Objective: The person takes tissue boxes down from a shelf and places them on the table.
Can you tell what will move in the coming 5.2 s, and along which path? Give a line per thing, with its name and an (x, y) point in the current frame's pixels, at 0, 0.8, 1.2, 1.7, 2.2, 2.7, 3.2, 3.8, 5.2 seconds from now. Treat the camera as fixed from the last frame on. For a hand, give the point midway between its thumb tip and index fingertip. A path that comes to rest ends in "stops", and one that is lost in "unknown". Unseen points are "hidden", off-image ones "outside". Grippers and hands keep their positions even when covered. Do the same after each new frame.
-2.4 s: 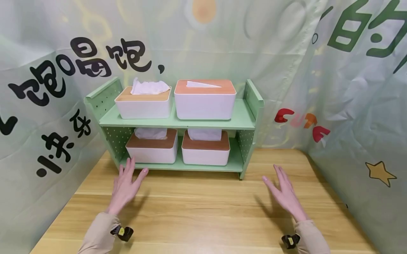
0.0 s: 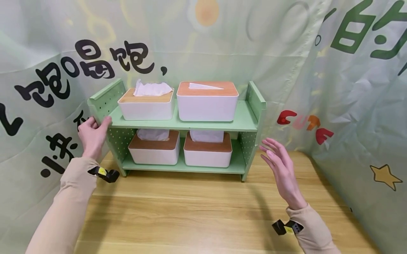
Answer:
right hand: (271, 145) (259, 128) (253, 119) (249, 111) (245, 105) (241, 102) (239, 98) (234, 94) (231, 89)

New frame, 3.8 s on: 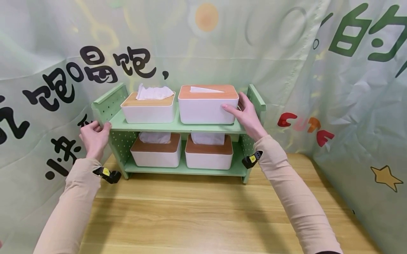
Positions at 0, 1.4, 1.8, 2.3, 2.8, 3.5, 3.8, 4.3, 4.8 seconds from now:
right hand: (234, 97) (231, 92) (230, 92) (230, 92) (227, 92) stops

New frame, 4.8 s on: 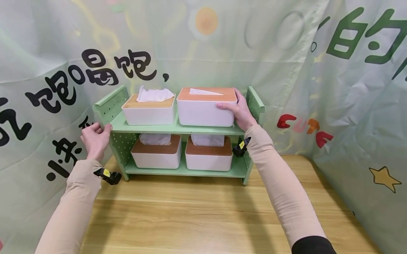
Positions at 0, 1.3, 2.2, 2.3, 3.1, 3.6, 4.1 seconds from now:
large white tissue box with orange wooden lid: (207, 107) (209, 106) (210, 109) (211, 110) (222, 115) (230, 123) (238, 134)
right hand: (224, 96) (230, 94) (235, 96) (236, 96) (248, 100) (257, 109) (264, 121)

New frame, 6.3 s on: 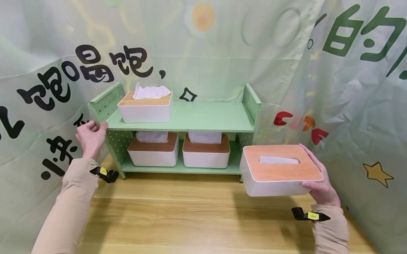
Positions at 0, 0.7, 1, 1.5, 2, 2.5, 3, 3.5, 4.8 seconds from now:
large white tissue box with orange wooden lid: (279, 170) (290, 176) (290, 177) (284, 175) (279, 173) (277, 170) (276, 169) (275, 168) (272, 165)
right hand: (304, 163) (313, 172) (312, 173) (305, 170) (298, 167) (296, 165) (296, 166) (295, 166) (293, 156)

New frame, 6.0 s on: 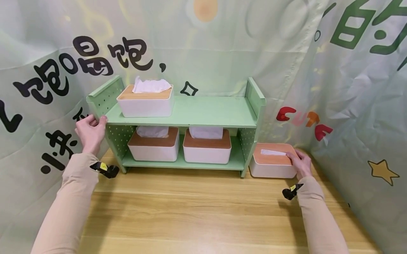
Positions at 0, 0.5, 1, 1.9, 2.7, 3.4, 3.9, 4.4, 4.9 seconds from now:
right hand: (296, 151) (295, 151) (296, 151) (311, 149) (301, 146) (290, 137) (279, 137) (261, 137) (243, 131)

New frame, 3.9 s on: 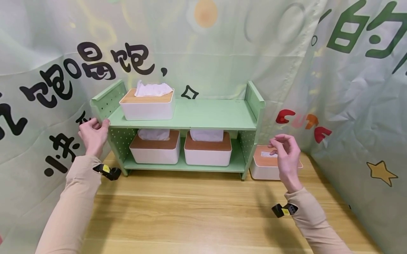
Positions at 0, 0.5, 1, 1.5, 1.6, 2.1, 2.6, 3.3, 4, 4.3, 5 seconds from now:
right hand: (279, 138) (261, 139) (243, 133) (229, 123) (226, 121) (211, 114) (197, 109) (181, 101) (173, 97) (168, 97) (162, 98)

